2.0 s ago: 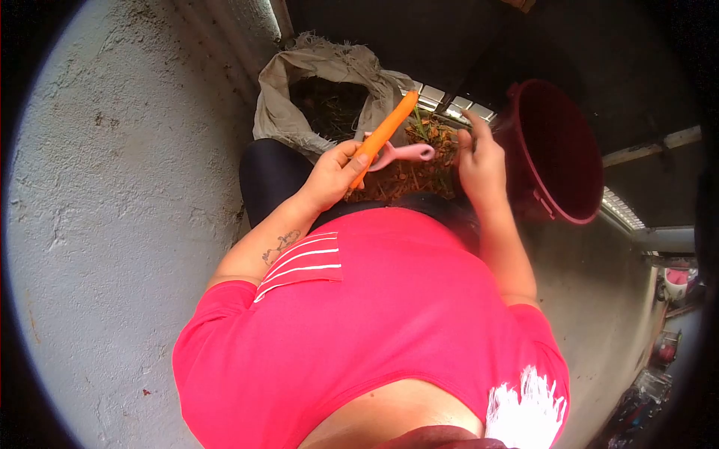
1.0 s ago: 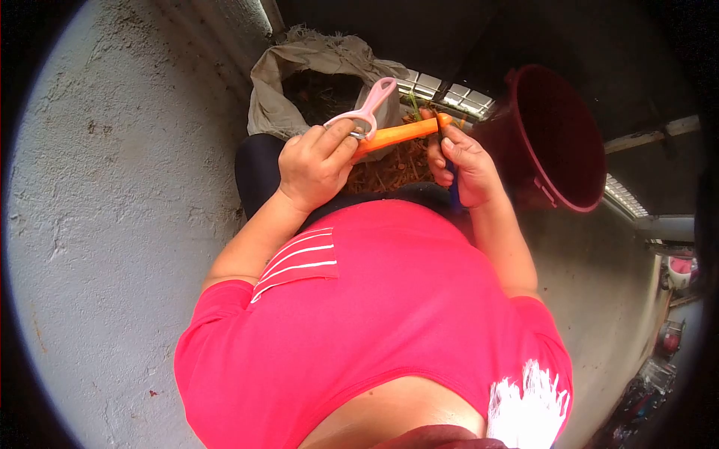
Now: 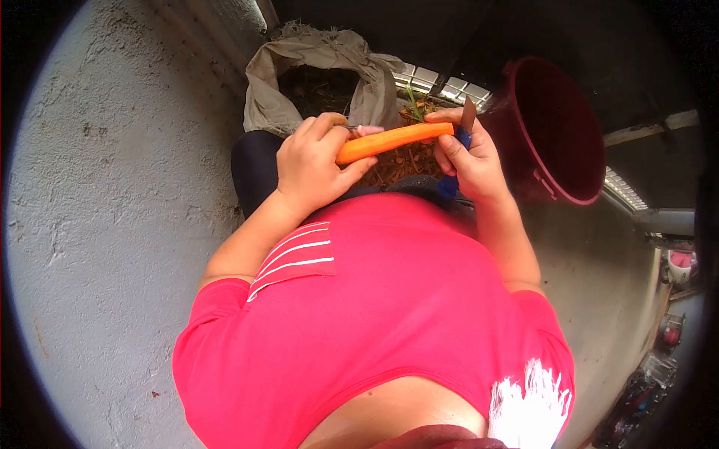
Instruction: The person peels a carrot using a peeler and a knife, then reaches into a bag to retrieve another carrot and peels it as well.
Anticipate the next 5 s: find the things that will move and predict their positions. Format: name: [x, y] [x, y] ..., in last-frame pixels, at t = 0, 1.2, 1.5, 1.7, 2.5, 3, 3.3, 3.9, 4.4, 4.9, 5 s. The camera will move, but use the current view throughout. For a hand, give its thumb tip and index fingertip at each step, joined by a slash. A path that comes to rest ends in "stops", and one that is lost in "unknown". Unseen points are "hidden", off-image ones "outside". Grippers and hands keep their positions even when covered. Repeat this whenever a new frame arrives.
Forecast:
long slender carrot: [393, 139] [363, 123] [369, 124] [366, 127] [350, 137] [354, 129] [348, 117] [373, 82] [382, 138] [382, 126] [383, 128]
pink Y-shaped peeler: [365, 131] [428, 130] [394, 142] [385, 147] [422, 112] [457, 103] [425, 114] [415, 112] [398, 155] [393, 116] [392, 108]
blue utility knife: [458, 149] [452, 131] [421, 140] [412, 144] [451, 108] [484, 103] [465, 111] [424, 130] [453, 111] [438, 140] [437, 141]
left hand: [368, 159]/[350, 140] [357, 139]/[366, 140] [345, 129]/[365, 129] [334, 125]/[363, 129] [326, 135]/[352, 141] [326, 130]/[357, 145] [332, 123]/[363, 133] [370, 96]/[401, 95] [400, 139]/[405, 141] [383, 138]/[385, 112] [380, 139]/[386, 114]
right hand: [442, 135]/[430, 117] [438, 129]/[441, 125] [405, 140]/[414, 135] [393, 145]/[403, 139] [432, 107]/[438, 102] [467, 100]/[471, 99] [439, 118]/[437, 115] [391, 134]/[398, 113] [433, 110]/[433, 77] [428, 135]/[425, 100] [429, 134]/[418, 103]

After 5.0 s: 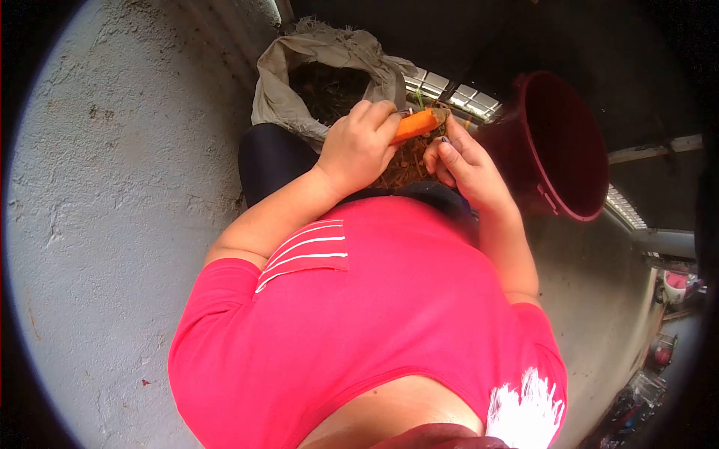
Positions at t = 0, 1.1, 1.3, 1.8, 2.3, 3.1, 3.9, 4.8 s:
long slender carrot: [395, 132] [396, 126] [397, 125] [427, 123] [542, 130] hidden hidden hidden
pink Y-shaped peeler: [406, 113] hidden hidden [393, 97] [442, 128] [468, 112] [477, 100] [447, 161]
blue utility knife: [447, 149] [443, 165] [443, 164] [458, 158] [493, 140] [482, 127] [491, 112] [475, 165]
left hand: [391, 143]/[399, 119] [403, 139]/[402, 116] [405, 138]/[404, 116] [413, 133]/[425, 111] [437, 137]/[443, 122] [302, 82]/[296, 78] [306, 76]/[304, 72] [411, 129]/[426, 144]
right hand: [441, 142]/[431, 110] [434, 130]/[424, 122] [438, 126]/[428, 121] [452, 115]/[445, 121] [481, 132]/[483, 103] [470, 123]/[468, 118] [479, 108]/[477, 105] [455, 160]/[458, 161]

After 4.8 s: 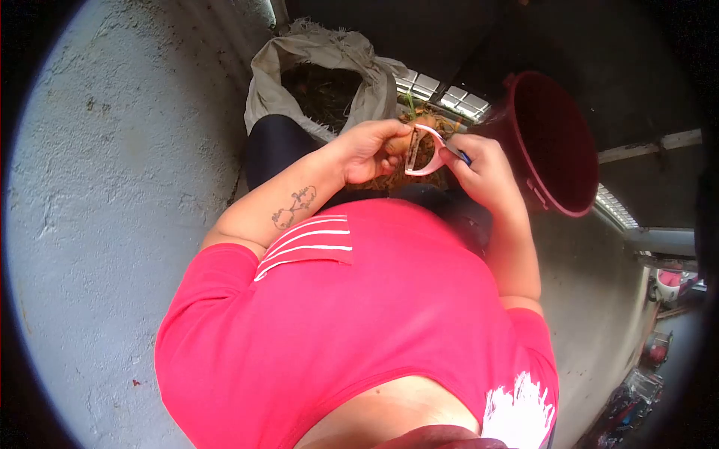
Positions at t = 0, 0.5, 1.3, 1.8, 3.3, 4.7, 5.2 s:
pink Y-shaped peeler: [437, 154] [423, 168] [474, 133] [406, 160] [442, 133] [453, 125] [399, 148]
blue utility knife: [464, 157] [449, 167] [501, 140] [431, 155] [465, 130] [478, 125] [434, 135]
short thick carrot: [407, 138] [403, 157] [394, 135] [395, 138] [385, 148] [376, 127] [382, 137]
left hand: [401, 123]/[416, 138] [404, 139]/[420, 151] [382, 121]/[400, 136] [386, 127]/[400, 150] [380, 128]/[399, 147] [369, 112]/[394, 131] [370, 120]/[392, 141]
right hand: [444, 152]/[447, 153] [436, 166]/[427, 152] [478, 131]/[485, 133] [418, 158]/[422, 151] [456, 133]/[456, 129] [462, 126]/[464, 125] [415, 141]/[416, 135]

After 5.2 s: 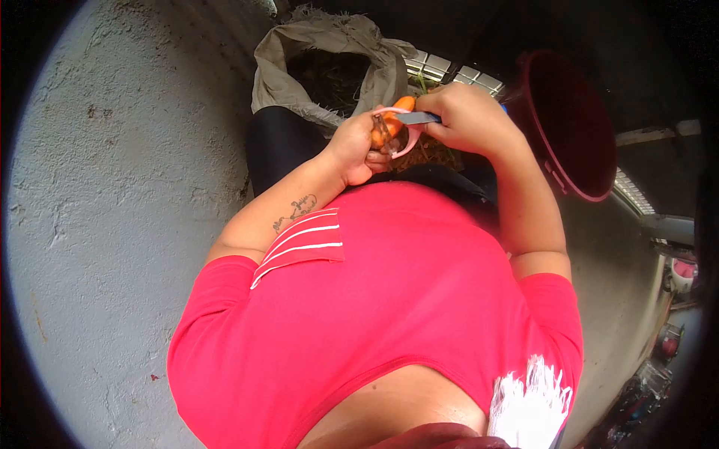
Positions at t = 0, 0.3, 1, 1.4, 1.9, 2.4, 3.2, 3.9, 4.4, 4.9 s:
pink Y-shaped peeler: [410, 131] [453, 105] [405, 145] [448, 118] [413, 143] [450, 111] [415, 144] [409, 148] [454, 102] [403, 142]
blue utility knife: [446, 117] [486, 98] [443, 131] [481, 112] [451, 130] [483, 106] [447, 130] [446, 131] [490, 97] [439, 126]
right hand: [426, 124]/[427, 117] [466, 99]/[467, 97] [423, 137]/[427, 130] [464, 115]/[465, 110] [429, 136]/[432, 129] [461, 107]/[466, 104] [429, 134]/[431, 126] [427, 138]/[432, 130] [466, 97]/[475, 93] [417, 136]/[423, 127]

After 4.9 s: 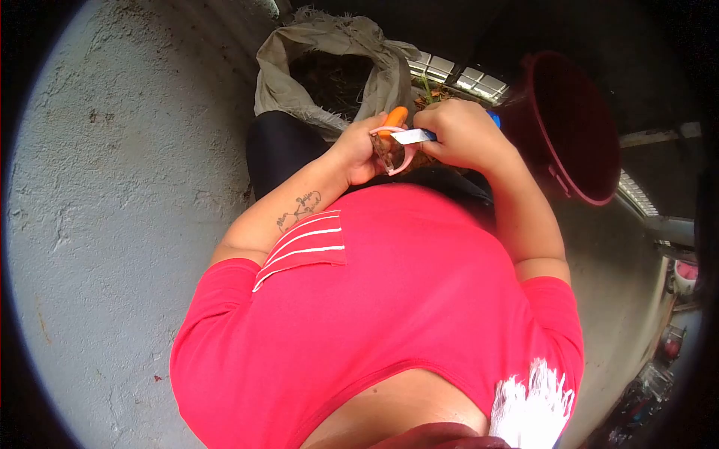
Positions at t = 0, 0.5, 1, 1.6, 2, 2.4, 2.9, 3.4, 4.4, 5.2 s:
pink Y-shaped peeler: [406, 148] [461, 101] [407, 145] [461, 111] [456, 122] [419, 144] [414, 136] [440, 126] [444, 103] [368, 102]
blue utility knife: [443, 131] [496, 99] [445, 129] [490, 109] [488, 120] [457, 132] [453, 125] [475, 122] [469, 109] [437, 131]
short thick carrot: [391, 127] [386, 128] [391, 128] [373, 120] [389, 121] [380, 122] [388, 133] [381, 124] [393, 133] [389, 117]
left hand: [384, 109]/[406, 122] [378, 105]/[404, 134] [387, 111]/[407, 129] [367, 101]/[398, 119] [384, 119]/[394, 118] [368, 109]/[392, 127] [375, 116]/[398, 136] [369, 106]/[394, 130] [386, 117]/[410, 137] [392, 129]/[386, 107]
right hand: [420, 142]/[426, 133] [477, 101]/[482, 97] [421, 137]/[430, 128] [461, 108]/[478, 107] [459, 121]/[476, 118] [429, 138]/[441, 128] [430, 129]/[438, 120] [452, 124]/[462, 117] [452, 108]/[463, 110] [422, 124]/[412, 98]

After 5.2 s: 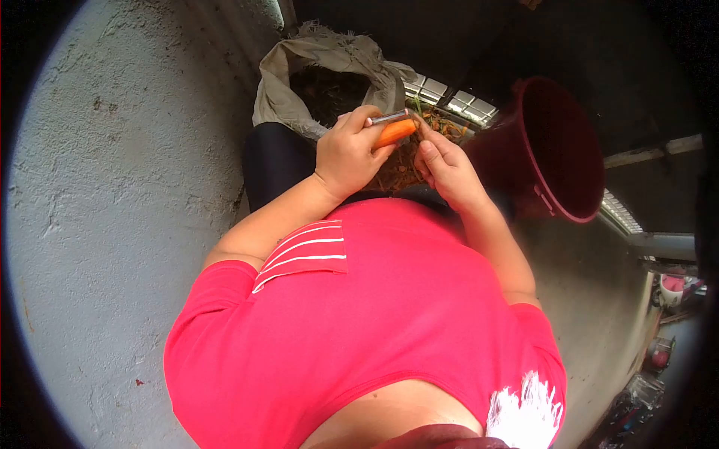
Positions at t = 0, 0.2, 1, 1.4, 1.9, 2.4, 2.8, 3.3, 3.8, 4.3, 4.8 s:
pink Y-shaped peeler: [371, 119] [372, 117] [386, 115] [398, 120] [399, 105] [370, 97] [357, 99] [389, 107] [415, 115] [435, 122] [468, 101]
blue utility knife: [433, 149] [434, 150] [434, 153] [443, 163] [446, 161] [450, 156] [448, 157] [442, 150] [527, 152] [450, 143] [477, 120]
short thick carrot: [390, 134] [394, 133] [400, 131] [382, 125] [405, 126] [404, 121] [407, 126] [408, 127] [522, 111] hidden hidden
left hand: [391, 145]/[387, 124] [390, 146]/[394, 125] [401, 143]/[402, 118] [386, 117]/[392, 109] [397, 125]/[408, 114] [400, 134]/[401, 114] [405, 142]/[404, 115] [403, 139]/[407, 119] [415, 151]/[416, 134] [391, 100]/[398, 106] [321, 91]/[322, 87]
right hand: [420, 142]/[411, 118] [424, 140]/[408, 122] [425, 135]/[415, 121] [444, 128]/[435, 118] [444, 127]/[425, 113] [444, 140]/[434, 111] [439, 140]/[429, 113] [439, 129]/[428, 121] [529, 115]/[534, 113] [435, 145]/[431, 120] [468, 117]/[469, 106]

